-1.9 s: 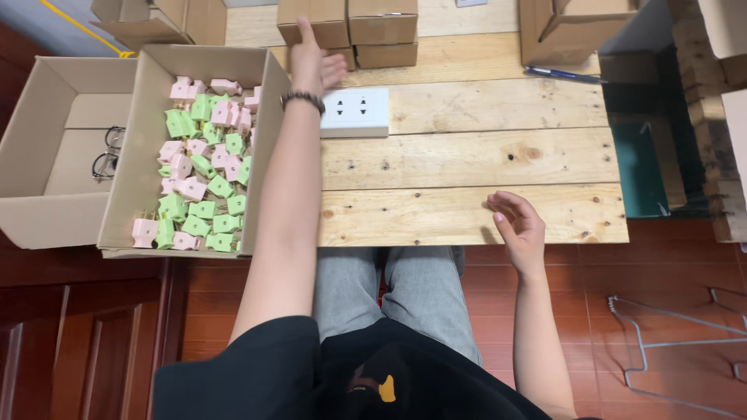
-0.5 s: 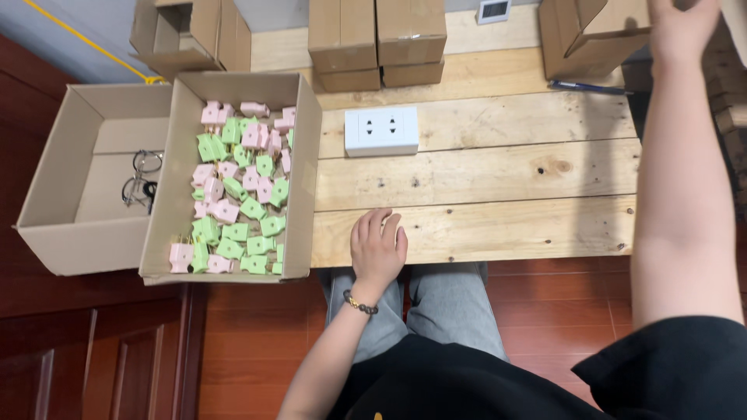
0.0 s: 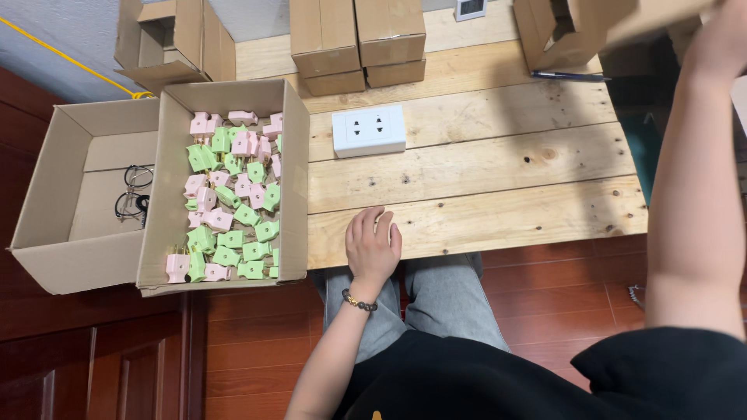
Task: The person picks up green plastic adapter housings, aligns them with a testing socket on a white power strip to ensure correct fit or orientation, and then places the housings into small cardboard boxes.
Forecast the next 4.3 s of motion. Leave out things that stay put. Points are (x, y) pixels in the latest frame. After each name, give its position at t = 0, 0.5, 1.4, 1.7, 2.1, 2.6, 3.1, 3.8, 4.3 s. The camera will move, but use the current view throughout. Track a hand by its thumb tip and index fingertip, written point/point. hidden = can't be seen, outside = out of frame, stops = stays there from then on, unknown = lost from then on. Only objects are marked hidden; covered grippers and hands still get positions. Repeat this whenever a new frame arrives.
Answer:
small open cardboard box: (642, 16) (519, 161) (516, 174) (509, 172) (510, 166) (517, 162) (515, 130) stops
left hand: (391, 224)/(391, 215) (389, 224)/(387, 212) (499, 226)/(484, 171) (491, 230)/(489, 184) (501, 170)/(509, 124) (489, 199)/(466, 161) (412, 262)/(405, 242) (349, 338)/(361, 296) (218, 219)/(222, 207)
right hand: outside/(733, 29) (566, 208)/(625, 192) (518, 240)/(538, 196) (508, 235)/(525, 208) (506, 234)/(526, 215) (500, 237)/(525, 215) (453, 230)/(483, 183) (410, 245)/(425, 204) (505, 220)/(532, 195)

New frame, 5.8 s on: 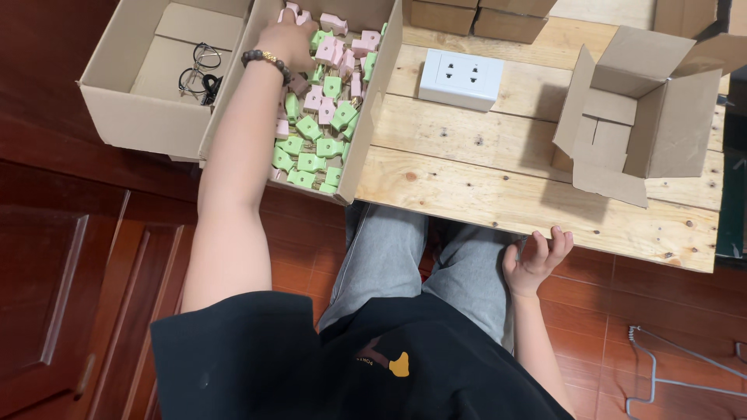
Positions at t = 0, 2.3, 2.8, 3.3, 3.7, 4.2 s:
green plug adapter: hidden (310, 49) (538, 146) (482, 163) stops
left hand: (306, 62)/(315, 27) (307, 63)/(312, 41) (514, 158)/(521, 124) (473, 172)/(473, 146) (463, 168)/(463, 143) (461, 165)/(460, 151)

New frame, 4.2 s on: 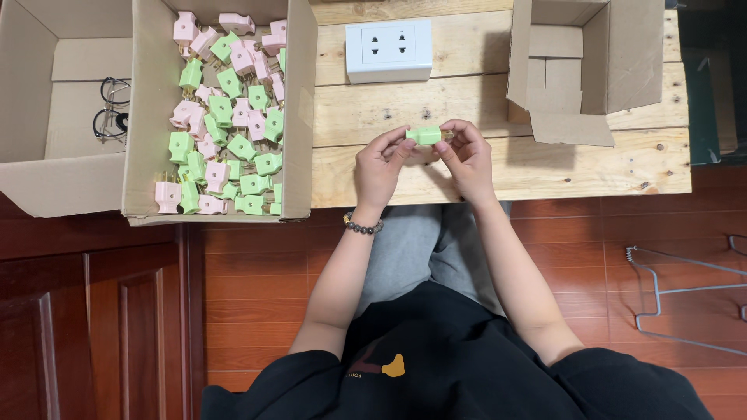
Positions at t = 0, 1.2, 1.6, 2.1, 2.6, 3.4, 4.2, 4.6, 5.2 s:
green plug adapter: (425, 135) (416, 139) (417, 139) (427, 145) (435, 103) (450, 41) (438, 46) stops
left hand: (409, 142)/(405, 126) (426, 153)/(417, 121) (424, 153)/(413, 124) (430, 158)/(419, 131) (435, 125)/(423, 83) (444, 59)/(436, 17) (441, 61)/(425, 25) (443, 64)/(434, 23) (444, 62)/(436, 22)
right hand: (437, 141)/(442, 125) (428, 148)/(431, 121) (433, 151)/(439, 118) (436, 147)/(437, 132) (445, 120)/(453, 87) (470, 53)/(474, 17) (449, 65)/(452, 42) (451, 61)/(456, 23) (459, 68)/(460, 36)

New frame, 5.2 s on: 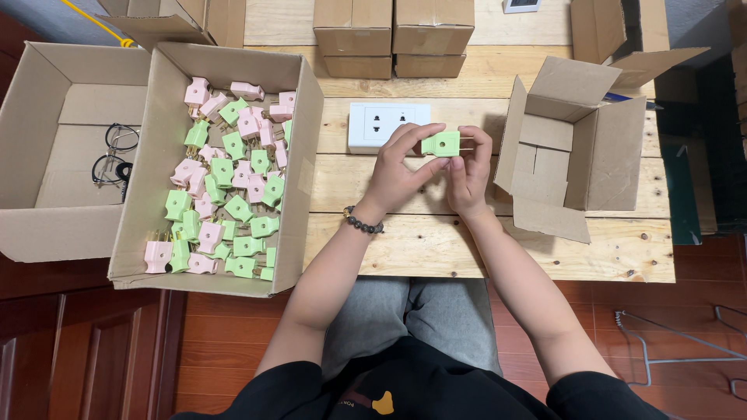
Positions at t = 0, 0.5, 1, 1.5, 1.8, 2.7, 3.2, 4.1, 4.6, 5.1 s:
white power strip socket: (389, 127) (389, 127) (400, 136) (412, 162) (410, 165) (409, 159) (407, 161) (405, 157) stops
green plug adapter: (442, 144) (430, 134) (360, 106) (408, 146) hidden hidden (427, 121) (396, 131) hidden hidden
left hand: (447, 159)/(442, 124) (433, 146)/(423, 116) (369, 107)/(353, 100) (410, 155)/(408, 133) (420, 140)/(424, 138) (422, 158)/(425, 134) (441, 138)/(426, 110) (390, 138)/(402, 133) stops
right hand: (461, 160)/(463, 129) (447, 153)/(448, 125) (409, 157)/(434, 108) (429, 144)/(419, 132) (432, 141)/(419, 134) (432, 133)/(421, 130) (433, 137)/(421, 134) (432, 135)/(419, 127) (433, 135)/(420, 126) (415, 155)/(418, 126)

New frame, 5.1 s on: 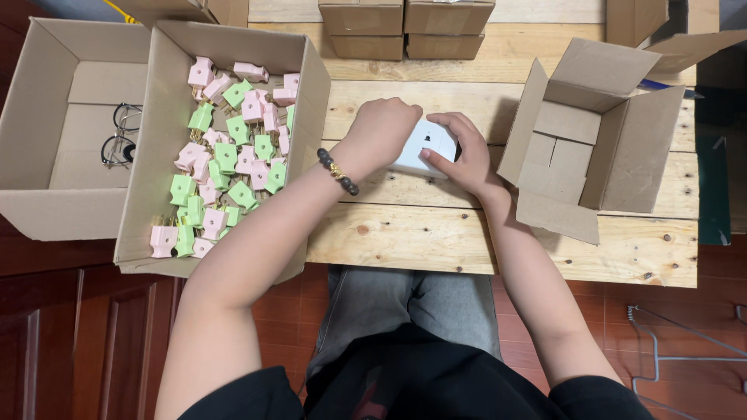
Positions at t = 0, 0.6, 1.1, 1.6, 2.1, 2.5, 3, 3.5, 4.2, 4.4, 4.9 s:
green plug adapter: hidden (400, 131) (400, 132) (403, 133) (415, 112) (636, 134) (609, 120) (600, 130) (600, 138) stops
left hand: (395, 132)/(405, 126) (398, 153)/(401, 121) (401, 153)/(396, 122) (400, 150)/(396, 122) (430, 132)/(414, 104) (651, 160)/(606, 151) (624, 124)/(587, 145) (580, 140)/(580, 129) (410, 107)/(416, 74) (265, 89)/(265, 82) (251, 132)/(229, 116)
right hand: (423, 150)/(428, 119) (419, 158)/(428, 119) (420, 158)/(428, 119) (421, 157)/(429, 119) (425, 156)/(431, 121) (428, 156)/(437, 119) (425, 158)/(433, 122) (426, 156)/(434, 120) (431, 145)/(434, 119) (455, 129)/(448, 113) (487, 125)/(481, 120)

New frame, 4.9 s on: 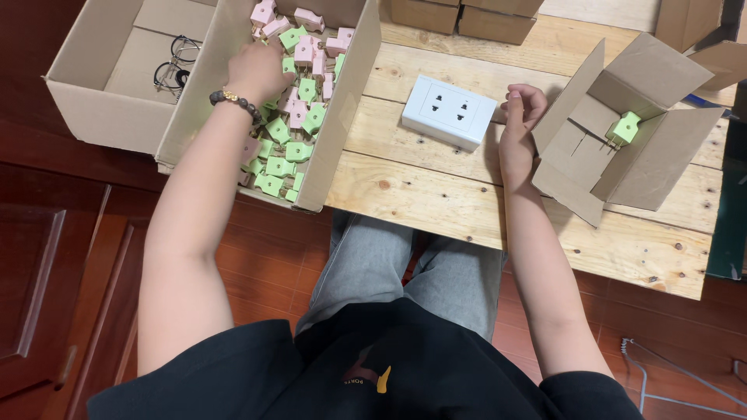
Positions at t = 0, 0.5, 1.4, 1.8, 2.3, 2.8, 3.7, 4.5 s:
green plug adapter: (286, 67) (287, 64) (509, 75) (502, 106) (501, 109) (499, 113) stops
left hand: (294, 74)/(277, 56) (288, 73)/(274, 60) (507, 98)/(514, 50) (501, 120)/(511, 84) (495, 120)/(507, 88) (492, 117)/(508, 87) (488, 124)/(503, 91) (485, 128)/(502, 94)
right hand: (517, 95)/(513, 90) (505, 98)/(500, 96) (502, 131)/(497, 105) (506, 130)/(528, 89) (506, 133)/(535, 98) (497, 136)/(520, 109) (501, 137)/(520, 108) (492, 141)/(521, 115)

